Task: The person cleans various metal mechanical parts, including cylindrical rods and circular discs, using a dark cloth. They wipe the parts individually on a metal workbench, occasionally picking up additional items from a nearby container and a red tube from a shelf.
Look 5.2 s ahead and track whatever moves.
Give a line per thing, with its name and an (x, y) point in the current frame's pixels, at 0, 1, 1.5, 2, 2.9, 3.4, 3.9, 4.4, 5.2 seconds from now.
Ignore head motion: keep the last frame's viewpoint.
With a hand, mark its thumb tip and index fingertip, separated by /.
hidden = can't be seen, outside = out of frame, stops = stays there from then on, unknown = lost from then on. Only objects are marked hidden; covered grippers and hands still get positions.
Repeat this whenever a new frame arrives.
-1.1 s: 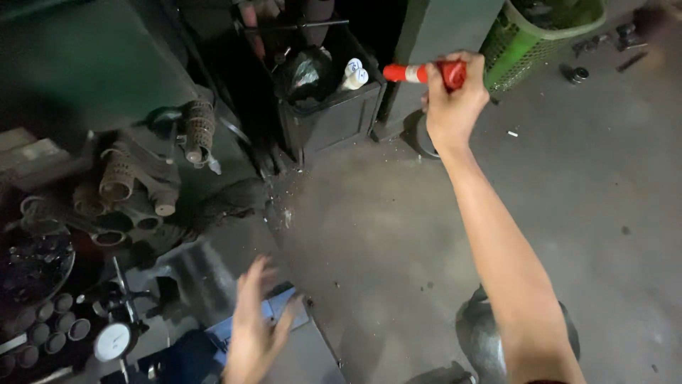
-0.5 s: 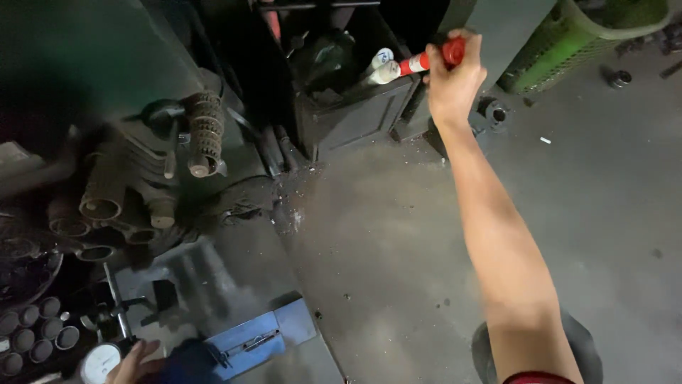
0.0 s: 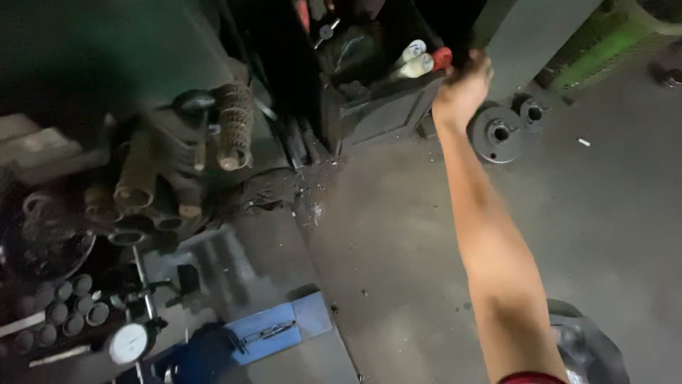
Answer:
right hand: (445, 74)/(460, 60) outside outside (65, 367)/(72, 359) (63, 328)/(63, 313) (74, 316)/(80, 304) outside outside outside

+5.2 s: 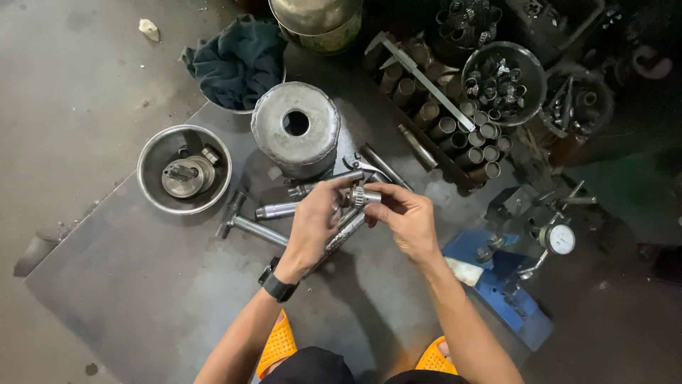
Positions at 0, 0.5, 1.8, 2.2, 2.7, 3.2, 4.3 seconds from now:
dark steel connecting rod: (343, 205) (350, 203) (357, 215) (351, 204) (364, 200) (365, 202) hidden
short steel crank pin: (368, 196) (366, 198) (377, 197) (389, 192) (382, 194) (381, 193) hidden
small needle roller bearing: (358, 195) (358, 197) (369, 197) (377, 188) (373, 191) (372, 191) hidden
left hand: (343, 199)/(352, 186) (346, 196)/(352, 170) (350, 196)/(351, 227) (338, 182)/(356, 165) (358, 195)/(364, 167) (361, 196)/(363, 169) unknown
right hand: (368, 213)/(365, 192) (366, 209)/(368, 192) (371, 208)/(370, 189) (383, 203)/(386, 182) stops

